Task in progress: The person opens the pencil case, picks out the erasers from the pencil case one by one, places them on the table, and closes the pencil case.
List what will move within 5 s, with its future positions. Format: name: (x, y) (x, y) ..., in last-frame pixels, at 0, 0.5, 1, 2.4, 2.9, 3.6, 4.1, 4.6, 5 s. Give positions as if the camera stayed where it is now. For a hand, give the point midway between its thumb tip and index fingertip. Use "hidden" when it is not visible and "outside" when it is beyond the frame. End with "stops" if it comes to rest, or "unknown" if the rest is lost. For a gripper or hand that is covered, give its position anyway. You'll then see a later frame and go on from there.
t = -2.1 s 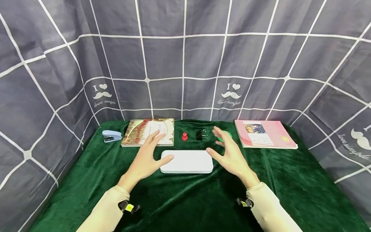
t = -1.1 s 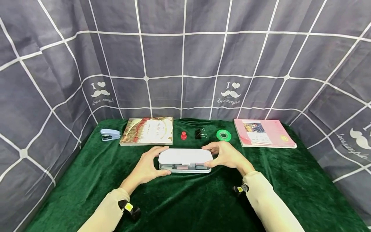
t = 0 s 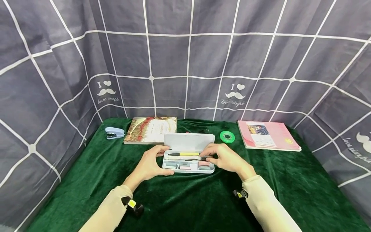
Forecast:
light gray eraser: (206, 155) (205, 155) (234, 146) hidden (250, 158) stops
black eraser: (205, 159) (205, 159) (205, 159) (205, 159) (205, 158) (220, 152) (254, 161) (254, 169) (255, 170)
right hand: (205, 157) (206, 155) (235, 146) (220, 154) (206, 159) (224, 152) (255, 163) (255, 172) (251, 163)

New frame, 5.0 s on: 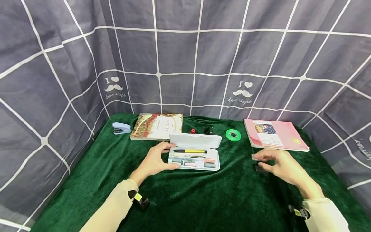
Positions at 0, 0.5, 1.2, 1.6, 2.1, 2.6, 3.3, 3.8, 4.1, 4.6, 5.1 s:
salmon pink eraser: (209, 160) (209, 160) (209, 160) (215, 154) (237, 147) (237, 156) stops
blue rounded eraser: (209, 165) (209, 165) (209, 165) (209, 165) (209, 165) (209, 165) (209, 165) (209, 165) (209, 165) (210, 164) (237, 156)
right hand: (257, 162) (221, 153) (209, 161) (216, 155) (240, 147) (238, 156) (237, 149) (220, 152) (211, 162) (212, 163) (239, 157)

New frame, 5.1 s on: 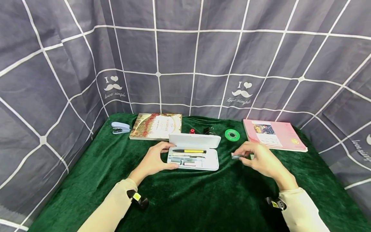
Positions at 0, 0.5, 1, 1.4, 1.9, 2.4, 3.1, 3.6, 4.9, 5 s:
blue rounded eraser: (236, 156) (237, 167) stops
light blue rectangular eraser: (189, 161) (189, 161) (189, 161) (189, 161) (189, 161) (197, 156) (254, 161) (262, 177) hidden hidden
right hand: (238, 157) (239, 169) (231, 159) (205, 154) (189, 163) (195, 157) (258, 163) (265, 180) (213, 153) (206, 153)

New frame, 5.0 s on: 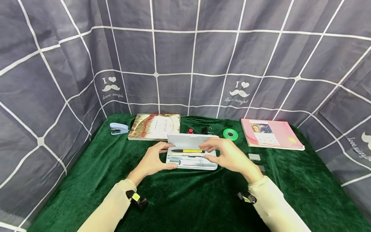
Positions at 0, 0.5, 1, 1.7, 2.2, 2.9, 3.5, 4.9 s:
white and pink eraser: (188, 163) (187, 163) (188, 163) (242, 157) (264, 188) (266, 198) stops
gray-blue rounded eraser: (174, 160) (174, 160) (174, 160) (174, 160) (174, 160) (174, 160) (174, 160) (192, 155)
right hand: (204, 152) (190, 165) (191, 163) (243, 159) (266, 189) (257, 190) (208, 152) (196, 154)

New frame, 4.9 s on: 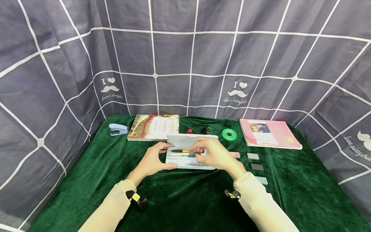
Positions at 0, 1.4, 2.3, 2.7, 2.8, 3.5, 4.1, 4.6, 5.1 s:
gray-blue rounded eraser: (192, 155) (238, 179) stops
pale green eraser: hidden hidden hidden (173, 163) (173, 163) (185, 158) (236, 169) (244, 193) (243, 196)
right hand: (195, 154) (238, 178) (183, 157) (175, 164) (175, 164) (187, 158) (239, 171) (246, 195) (240, 187)

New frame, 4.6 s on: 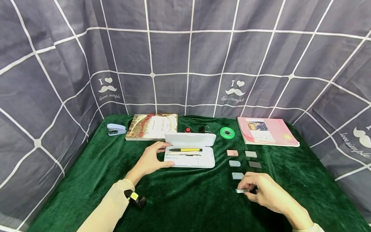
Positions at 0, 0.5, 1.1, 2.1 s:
right hand: (243, 193) (238, 185) (215, 137) (209, 153)

